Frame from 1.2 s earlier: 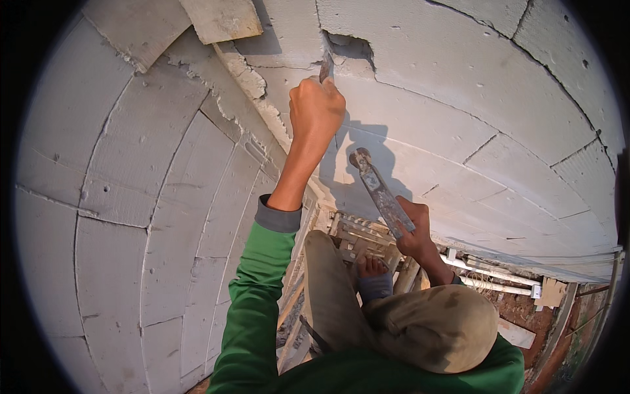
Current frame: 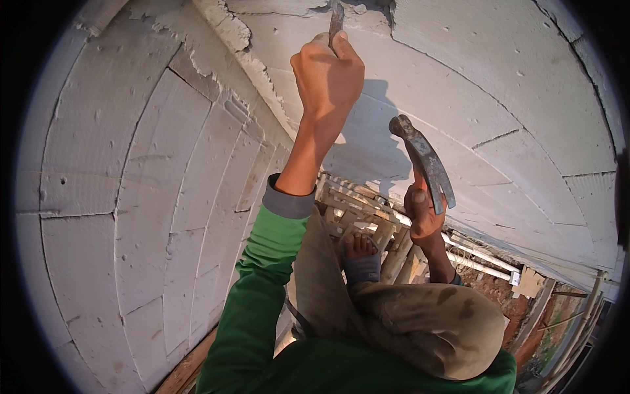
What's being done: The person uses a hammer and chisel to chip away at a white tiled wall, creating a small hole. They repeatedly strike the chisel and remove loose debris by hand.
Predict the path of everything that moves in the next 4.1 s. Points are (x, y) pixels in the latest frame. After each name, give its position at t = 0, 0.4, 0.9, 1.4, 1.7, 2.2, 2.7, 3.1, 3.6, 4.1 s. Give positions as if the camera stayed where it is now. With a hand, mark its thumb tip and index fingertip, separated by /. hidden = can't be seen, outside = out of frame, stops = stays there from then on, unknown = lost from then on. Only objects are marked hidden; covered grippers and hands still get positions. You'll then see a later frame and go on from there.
claw hammer with orange handle: (421, 167) (416, 162) (435, 167) (437, 164) (415, 168) (378, 150) (372, 152) (387, 98) (397, 154) (411, 186)
steel chisel: (336, 24) (346, 3) (364, 11) (380, 20) (383, 22) (343, 22) (378, 26) (384, 26) (391, 29) (390, 24)
left hand: (345, 34)/(344, 55) (355, 19)/(351, 40) (335, 27)/(337, 29) (377, 40)/(361, 53) (378, 28)/(365, 47) (352, 7)/(360, 14) (382, 10)/(395, 24) (387, 9)/(397, 21) (393, 9)/(400, 22) (394, 7)/(400, 19)
right hand: (404, 209)/(402, 193) (401, 206)/(395, 192) (430, 192)/(418, 210) (431, 191)/(420, 208) (406, 189)/(407, 204) (392, 177)/(390, 189) (385, 174)/(409, 166) (395, 128)/(429, 134) (398, 157)/(432, 149) (406, 165)/(440, 145)

